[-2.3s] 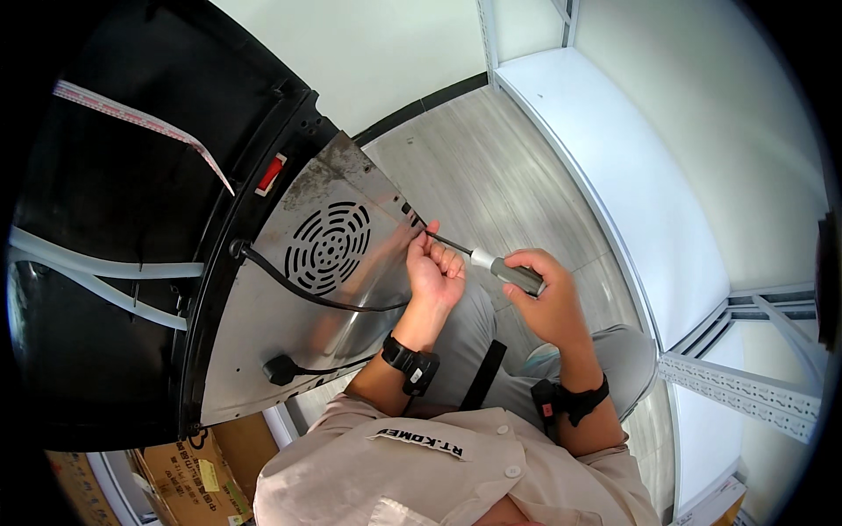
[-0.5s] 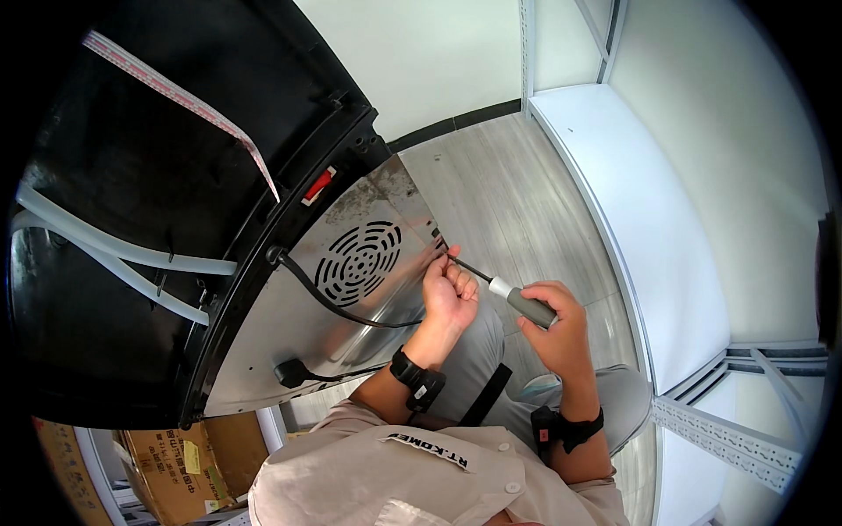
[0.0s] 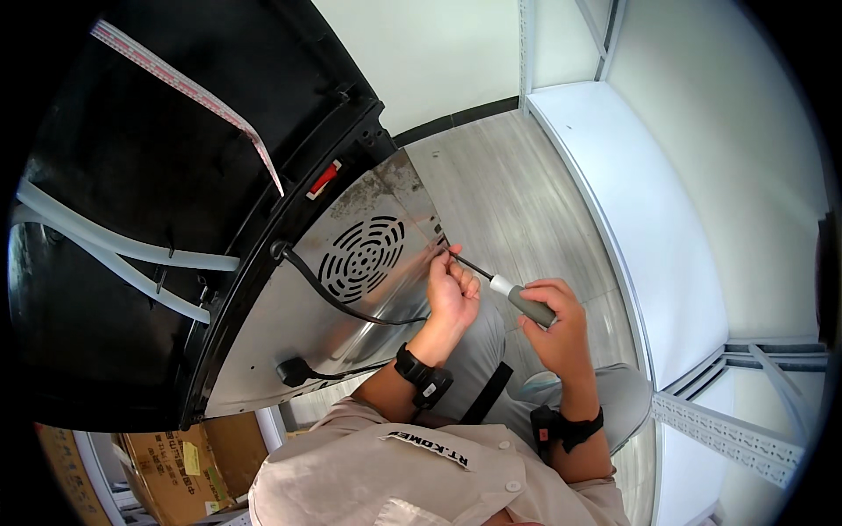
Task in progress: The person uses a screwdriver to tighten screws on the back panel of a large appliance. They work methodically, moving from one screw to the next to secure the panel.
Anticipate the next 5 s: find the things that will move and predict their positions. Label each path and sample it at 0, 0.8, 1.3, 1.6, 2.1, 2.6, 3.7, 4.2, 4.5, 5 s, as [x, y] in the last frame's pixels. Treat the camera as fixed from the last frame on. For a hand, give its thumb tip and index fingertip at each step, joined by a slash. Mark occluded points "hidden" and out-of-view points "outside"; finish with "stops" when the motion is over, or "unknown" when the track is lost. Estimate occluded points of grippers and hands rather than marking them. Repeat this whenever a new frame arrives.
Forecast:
gray and white handled screwdriver: [504, 287] [504, 286] [515, 284] [509, 285] [509, 286] [509, 288] [502, 298] [509, 291] [514, 294] [540, 300]
left hand: [446, 252]/[458, 251] [444, 251]/[458, 252] [443, 252]/[454, 245] [443, 251]/[452, 251] [442, 252]/[454, 248] [444, 250]/[454, 248] [443, 252]/[456, 251] [446, 251]/[459, 249] [449, 254]/[461, 252] [472, 262]/[483, 269]
right hand: [528, 316]/[528, 295] [529, 313]/[531, 292] [537, 312]/[542, 290] [534, 313]/[539, 291] [533, 314]/[539, 293] [531, 298]/[531, 299] [520, 316]/[523, 304] [524, 319]/[534, 297] [533, 321]/[541, 298] [562, 323]/[571, 303]

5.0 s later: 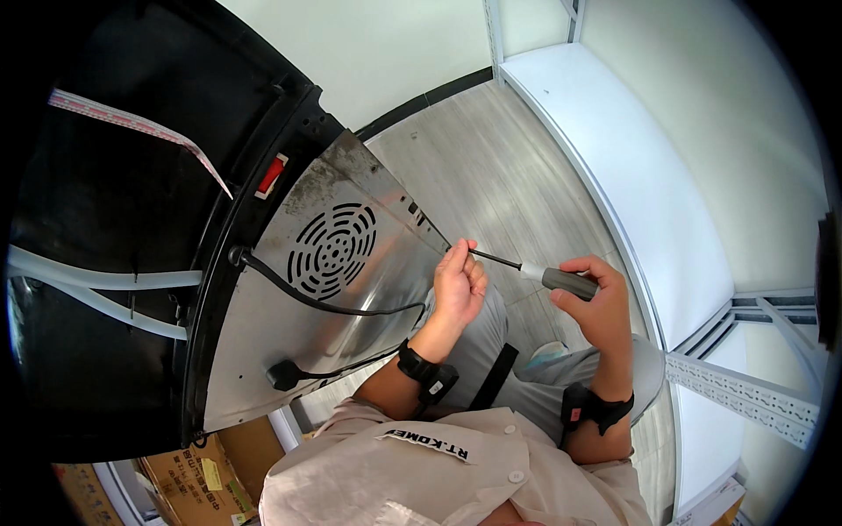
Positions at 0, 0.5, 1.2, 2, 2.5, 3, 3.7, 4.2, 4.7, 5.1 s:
gray and white handled screwdriver: [533, 271] [557, 242] [550, 221] [638, 259] [715, 416] [737, 402] [783, 233] [583, 275] [534, 283] [527, 283]
handful of small dark screws: hidden hidden hidden [545, 285] [558, 286] [592, 288] hidden hidden hidden hidden
small screw: hidden hidden hidden hidden hidden [592, 238] [564, 56] [493, 232] hidden hidden
left hand: [459, 240]/[471, 246] [455, 242]/[467, 259] [471, 230]/[482, 238] [528, 239]/[553, 249] [586, 308]/[607, 347] [517, 189]/[588, 221] [506, 30]/[571, 67] [477, 215]/[497, 233] [450, 236]/[469, 246] [448, 241]/[466, 252]
right hand: [559, 293]/[565, 271] [578, 268]/[589, 251] [566, 250]/[577, 237] [655, 304]/[666, 283] [726, 479]/[748, 431] [758, 464]/[784, 402] unknown

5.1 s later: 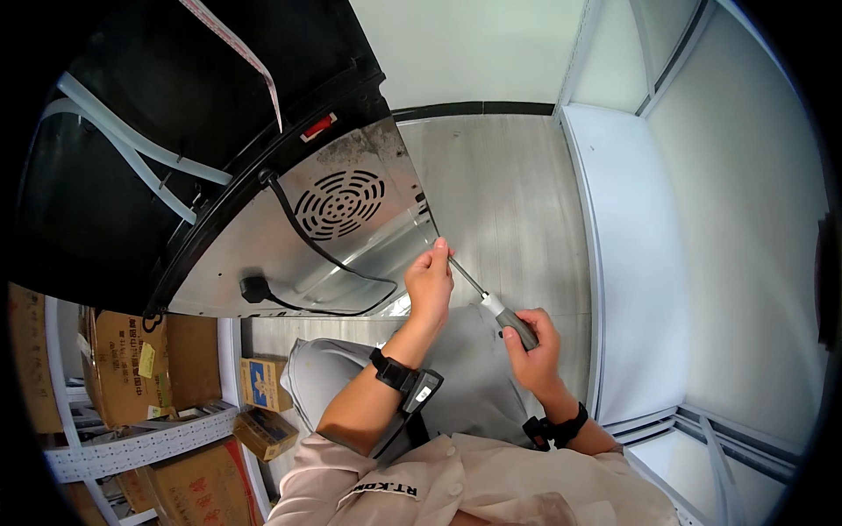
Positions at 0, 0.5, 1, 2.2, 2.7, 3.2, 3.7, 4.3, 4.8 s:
gray and white handled screwdriver: [492, 304] [472, 289] [468, 287] [468, 283] [466, 281] stops
left hand: [440, 239]/[451, 254] [435, 227]/[447, 232] [433, 229]/[443, 228] [432, 227]/[440, 228] [429, 226]/[438, 227] [437, 227]/[446, 234] stops
right hand: [507, 331]/[517, 319] [480, 322]/[488, 300] [476, 320]/[482, 294] [478, 316]/[484, 291] [477, 309]/[479, 290] [479, 315]/[497, 294] [493, 302]/[487, 293] [489, 303]/[488, 294] [480, 309]/[492, 288]

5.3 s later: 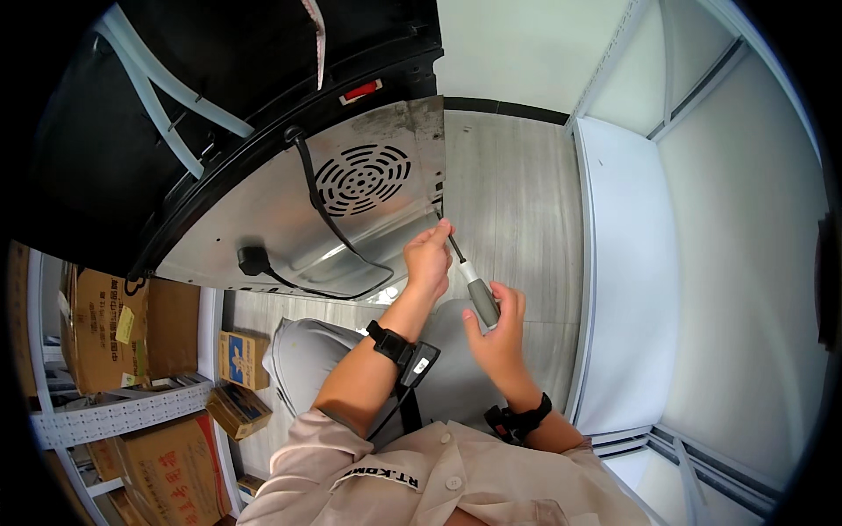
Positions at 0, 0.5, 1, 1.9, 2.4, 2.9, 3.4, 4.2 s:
gray and white handled screwdriver: [468, 272] [470, 270] [471, 271] [471, 272] [498, 289] [528, 306] [546, 316] [571, 333]
small screw: hidden hidden hidden hidden hidden hidden [510, 249] [517, 285]
left hand: [445, 219]/[451, 230] [445, 221]/[454, 228] [444, 217]/[450, 225] [440, 212]/[449, 212] [442, 220]/[455, 218] [484, 250]/[497, 245] [503, 248]/[515, 253] [508, 288]/[521, 292]
right hand: [476, 304]/[495, 282] [489, 293]/[482, 286] [485, 295]/[488, 282] [483, 303]/[486, 289] [517, 318]/[513, 302] [546, 336]/[545, 317] [564, 344]/[564, 324] [593, 355]/[592, 337]

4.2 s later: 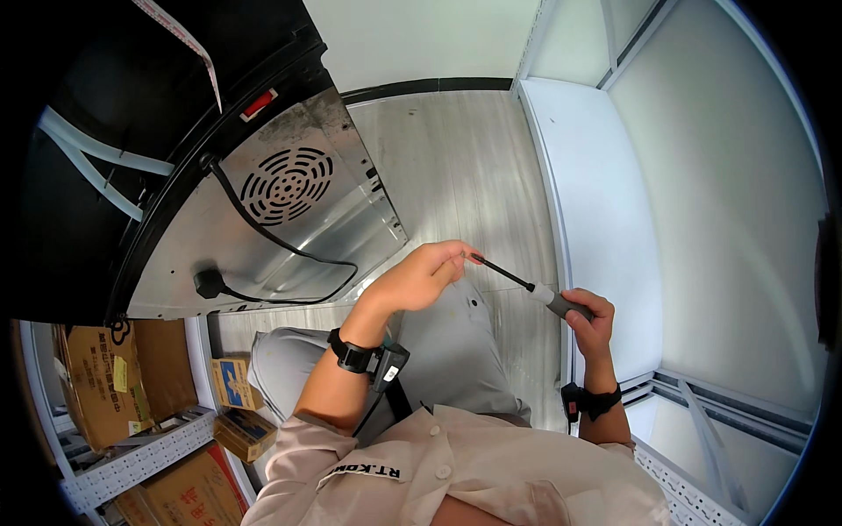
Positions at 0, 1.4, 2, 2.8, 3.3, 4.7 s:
gray and white handled screwdriver: [542, 295] [497, 289] [460, 274] [427, 256] [427, 257] [421, 246]
small screw: [474, 256] [431, 246] hidden hidden hidden hidden
left hand: [464, 261]/[479, 263] [427, 243]/[441, 248] [397, 202]/[405, 209] [373, 193]/[385, 193] [376, 191]/[386, 192] [386, 201]/[407, 205]
right hand: [568, 313]/[564, 295] [525, 316]/[522, 297] [478, 312]/[483, 287] [442, 298]/[447, 272] [443, 299]/[448, 274] [446, 275]/[445, 257]

